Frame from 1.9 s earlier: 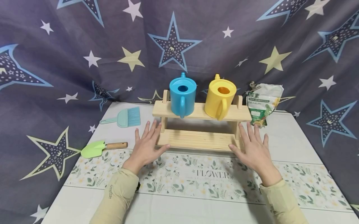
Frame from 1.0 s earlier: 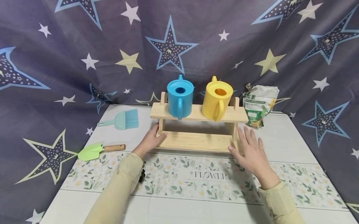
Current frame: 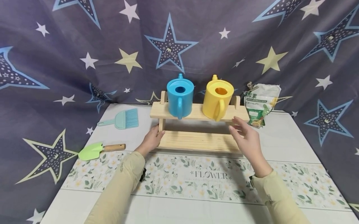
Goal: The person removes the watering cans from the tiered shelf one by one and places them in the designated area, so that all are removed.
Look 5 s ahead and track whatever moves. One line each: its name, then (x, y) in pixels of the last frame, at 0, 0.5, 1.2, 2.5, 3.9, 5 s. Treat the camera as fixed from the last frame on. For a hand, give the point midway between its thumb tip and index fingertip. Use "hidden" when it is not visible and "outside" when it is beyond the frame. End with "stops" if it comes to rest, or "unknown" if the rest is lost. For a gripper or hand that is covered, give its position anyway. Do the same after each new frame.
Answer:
yellow watering can: (218, 99) (218, 99) (218, 99) (228, 103) (269, 118) (269, 129)
right hand: (227, 121) (218, 115) (214, 114) (227, 119) (271, 135) (272, 145)

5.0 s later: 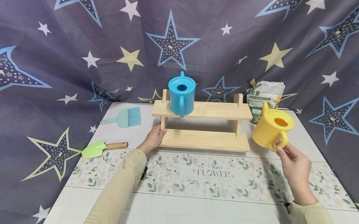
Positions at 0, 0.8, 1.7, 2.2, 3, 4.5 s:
yellow watering can: (272, 128) (268, 133) (267, 134) (267, 136) stops
right hand: (275, 143) (272, 145) (270, 148) (270, 153) (268, 154) (274, 156)

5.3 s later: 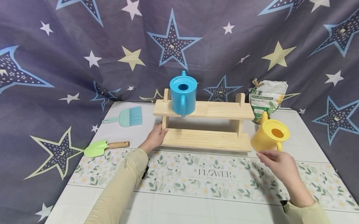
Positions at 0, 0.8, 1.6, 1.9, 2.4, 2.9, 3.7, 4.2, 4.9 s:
right hand: (253, 152) (235, 142) (225, 131) (221, 129) (213, 125) (205, 121) (193, 116) (187, 114) (181, 113)

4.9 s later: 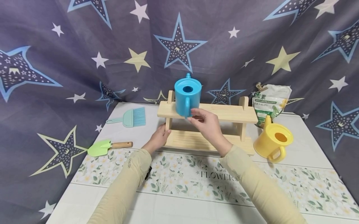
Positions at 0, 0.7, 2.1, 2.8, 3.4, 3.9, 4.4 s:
blue watering can: (188, 97) (188, 96) (189, 99) (200, 100) (218, 104) (232, 107) (251, 108)
right hand: (185, 114) (181, 111) (188, 112) (200, 114) (219, 119) (234, 123) (252, 126)

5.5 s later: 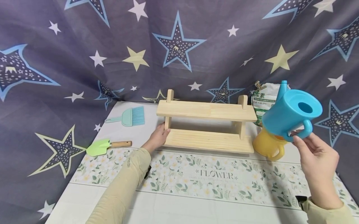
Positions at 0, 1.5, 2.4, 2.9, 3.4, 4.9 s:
blue watering can: (290, 113) (326, 123) (321, 130) (317, 132) (312, 136) (301, 145)
right hand: (292, 131) (334, 141) (323, 144) (319, 145) (314, 150) (303, 161)

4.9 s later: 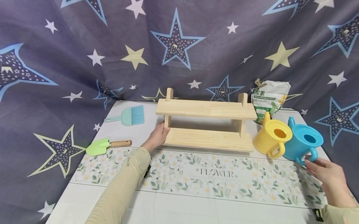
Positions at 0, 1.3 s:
right hand: (303, 159) (300, 168)

